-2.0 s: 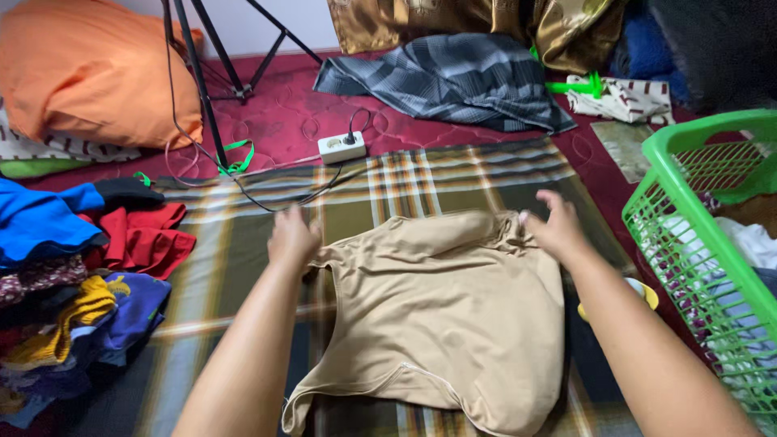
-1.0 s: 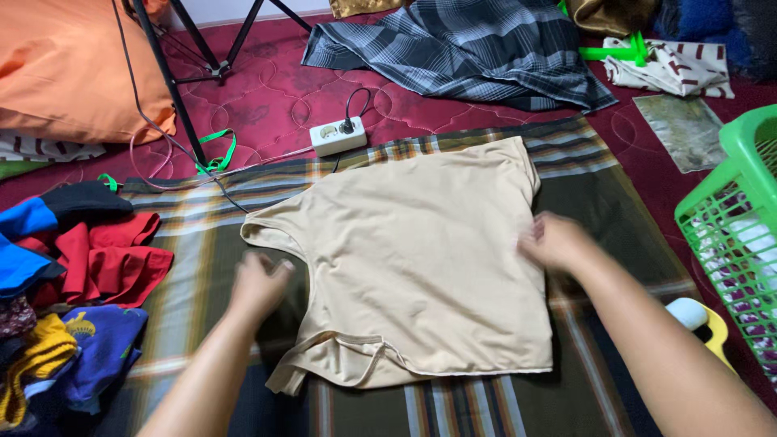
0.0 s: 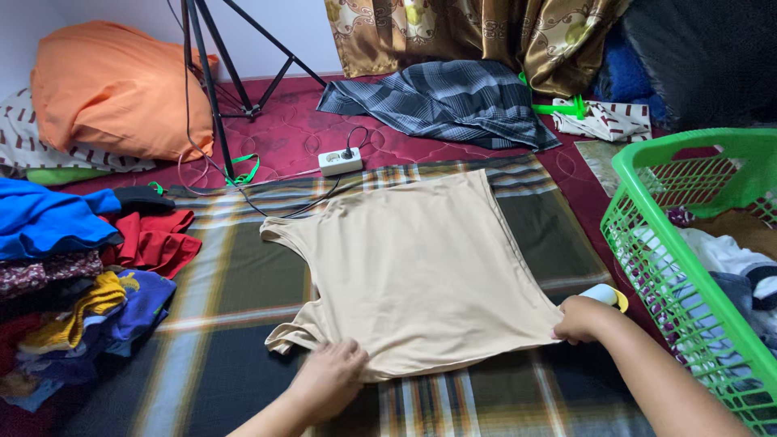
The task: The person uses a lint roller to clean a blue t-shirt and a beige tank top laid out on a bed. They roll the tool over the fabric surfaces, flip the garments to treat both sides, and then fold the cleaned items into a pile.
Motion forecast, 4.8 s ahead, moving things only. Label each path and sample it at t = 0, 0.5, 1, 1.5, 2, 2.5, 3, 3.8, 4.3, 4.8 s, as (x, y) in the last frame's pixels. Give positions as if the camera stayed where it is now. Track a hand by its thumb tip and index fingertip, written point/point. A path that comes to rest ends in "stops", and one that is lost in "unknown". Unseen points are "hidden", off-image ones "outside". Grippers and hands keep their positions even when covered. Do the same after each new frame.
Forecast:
yellow lint roller: (611, 299) (608, 318) (374, 277) (436, 299) (337, 333) (445, 287) (514, 263) (408, 204) (488, 190) (295, 214)
left hand: (356, 382)/(358, 355) (256, 377)/(259, 359) (250, 385)/(259, 371) (225, 376)/(224, 375) (314, 334)/(318, 329) (337, 398)/(348, 388) (346, 385)/(360, 371) (281, 248)/(255, 236) (256, 239)/(248, 239) (258, 242)/(260, 237)
right hand: (552, 334)/(562, 332) (598, 295)/(636, 280) (390, 253)/(401, 265) (461, 290)/(462, 293) (384, 313)/(396, 325) (470, 284)/(482, 298) (522, 249)/(537, 263) (430, 205)/(444, 212) (497, 179)/(517, 189) (313, 223)/(328, 233)

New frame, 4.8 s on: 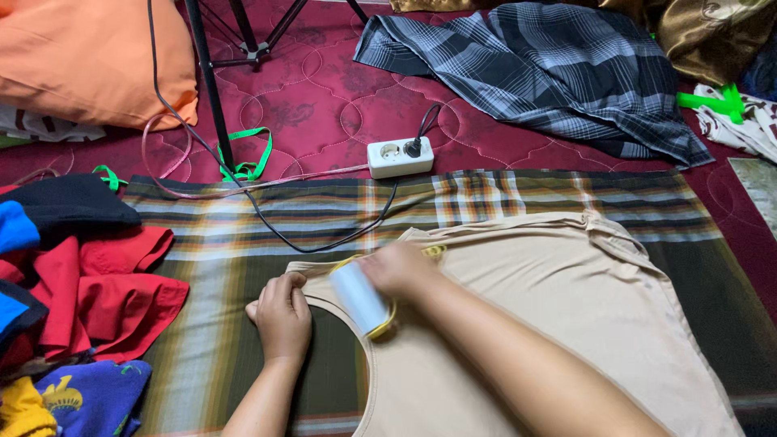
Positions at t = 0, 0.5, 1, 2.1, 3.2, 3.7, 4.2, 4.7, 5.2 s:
beige tank top: (522, 334) (522, 334) (522, 334) (522, 334) (522, 334) (522, 334) (503, 337) (443, 330) (455, 348)
yellow lint roller: (380, 288) (492, 264) (544, 292) hidden outside outside hidden hidden hidden
left hand: (295, 285)/(299, 278) (297, 278)/(288, 274) (277, 292)/(279, 285) outside outside/(495, 395) outside outside outside/(541, 414) outside
right hand: (375, 258)/(393, 269) (513, 225)/(519, 236) (560, 245)/(569, 257) outside (721, 406)/(722, 418) (639, 374)/(638, 380) (773, 433)/outside outside/(626, 423) outside

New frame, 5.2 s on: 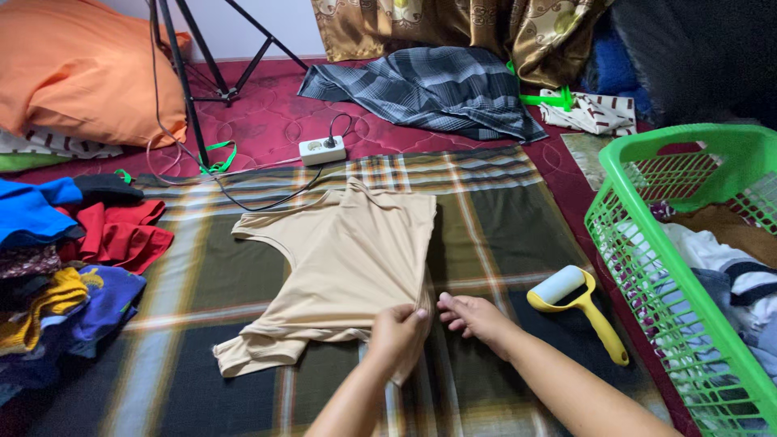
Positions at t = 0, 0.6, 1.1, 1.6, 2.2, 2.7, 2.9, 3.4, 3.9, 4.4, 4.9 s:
beige tank top: (352, 273) (354, 292) (386, 321) (412, 315) (444, 302) (449, 306) (423, 297) (423, 309) (408, 286) (424, 251) (385, 238)
left hand: (424, 309)/(427, 314) (359, 266)/(379, 262) (391, 307)/(398, 283) (397, 295)/(403, 270) (387, 242)/(420, 248) (412, 240)/(436, 234) (344, 244)/(356, 235) (372, 248)/(396, 251) (303, 249)/(318, 241) (385, 247)/(384, 238) (221, 229)/(220, 220)
right hand: (444, 304)/(440, 312) (485, 277)/(492, 251) (470, 289)/(448, 268) (480, 295)/(464, 270) (494, 257)/(491, 248) (458, 279)/(441, 281) (534, 230)/(534, 222) (438, 306)/(450, 295) (561, 210)/(570, 208) (453, 267)/(438, 243) (524, 186)/(513, 176)

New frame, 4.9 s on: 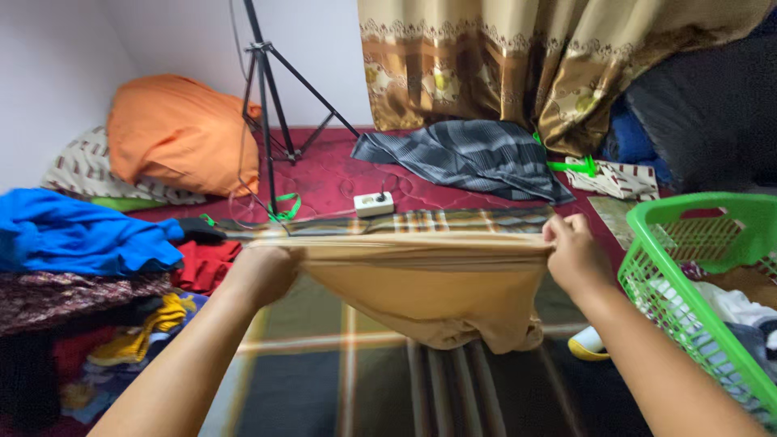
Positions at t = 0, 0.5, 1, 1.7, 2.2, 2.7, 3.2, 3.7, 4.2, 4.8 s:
beige tank top: (431, 282) (367, 259) (369, 328) (464, 284) (475, 279) (486, 290) (452, 289) (441, 276) (395, 162) (410, 311)
left hand: (300, 263)/(299, 255) (200, 219)/(201, 212) (387, 247)/(374, 242) (443, 328)/(425, 291) (388, 306)/(393, 300) (371, 340)/(367, 329) (316, 286)/(319, 285) (243, 291)/(247, 279) (165, 137)/(162, 119) (261, 391)/(263, 388)
right hand: (561, 241)/(551, 232) (524, 214)/(511, 209) (391, 267)/(378, 242) (528, 192)/(519, 195) (589, 181)/(585, 182) (611, 184)/(608, 183) (613, 194)/(622, 187) (604, 201)/(597, 193) (650, 118)/(645, 113) (562, 355)/(563, 351)

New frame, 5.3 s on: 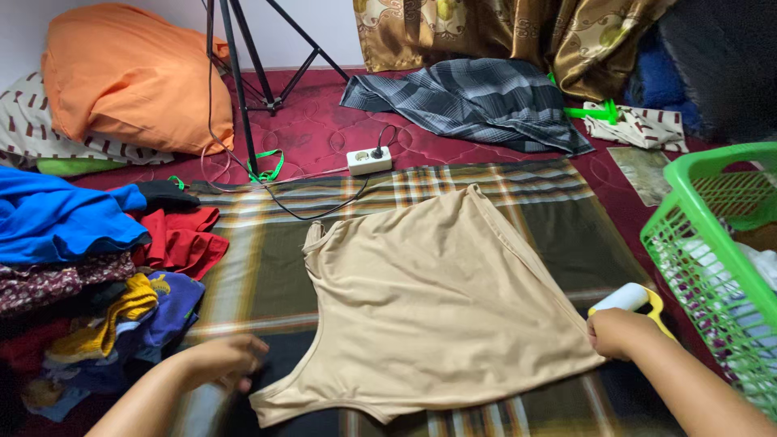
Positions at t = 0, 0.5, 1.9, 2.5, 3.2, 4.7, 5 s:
yellow lint roller: (637, 308) (637, 308) (637, 308) (635, 315) (325, 383) (528, 280) (460, 269)
left hand: (252, 365)/(264, 351) (312, 259)/(308, 250) (351, 224)/(342, 227) (333, 218)/(325, 211) (261, 415)/(262, 409) (329, 298)/(327, 307) (294, 274)/(301, 283)
right hand: (596, 340)/(593, 340) (472, 256)/(466, 239) (502, 196)/(496, 179) (609, 296)/(635, 288) (316, 355)/(332, 364) (526, 265)/(535, 273) (453, 250)/(462, 254)

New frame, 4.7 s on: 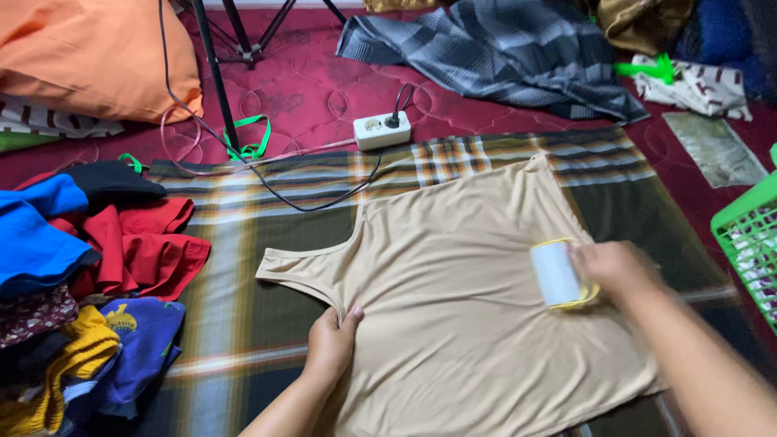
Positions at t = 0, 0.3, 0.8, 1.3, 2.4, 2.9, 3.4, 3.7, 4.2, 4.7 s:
yellow lint roller: (579, 271) (508, 263) (625, 224) (364, 270) (497, 274) (689, 265) (658, 351) (561, 338) (644, 238) (618, 239)
left hand: (359, 308)/(355, 315) (311, 276)/(320, 286) (260, 255)/(266, 256) (260, 261)/(250, 272) (377, 262)/(372, 229) (415, 306)/(402, 270) (425, 345)/(400, 314) (420, 351)/(400, 321) (419, 345)/(401, 314) (418, 345)/(393, 314)
right hand: (583, 256)/(589, 263) (503, 244)/(511, 247) (596, 197)/(612, 206) (347, 249)/(362, 256) (494, 250)/(501, 246) (649, 244)/(660, 260) (641, 327)/(644, 334) (565, 322)/(573, 329) (637, 235)/(641, 242) (598, 214)/(596, 224)

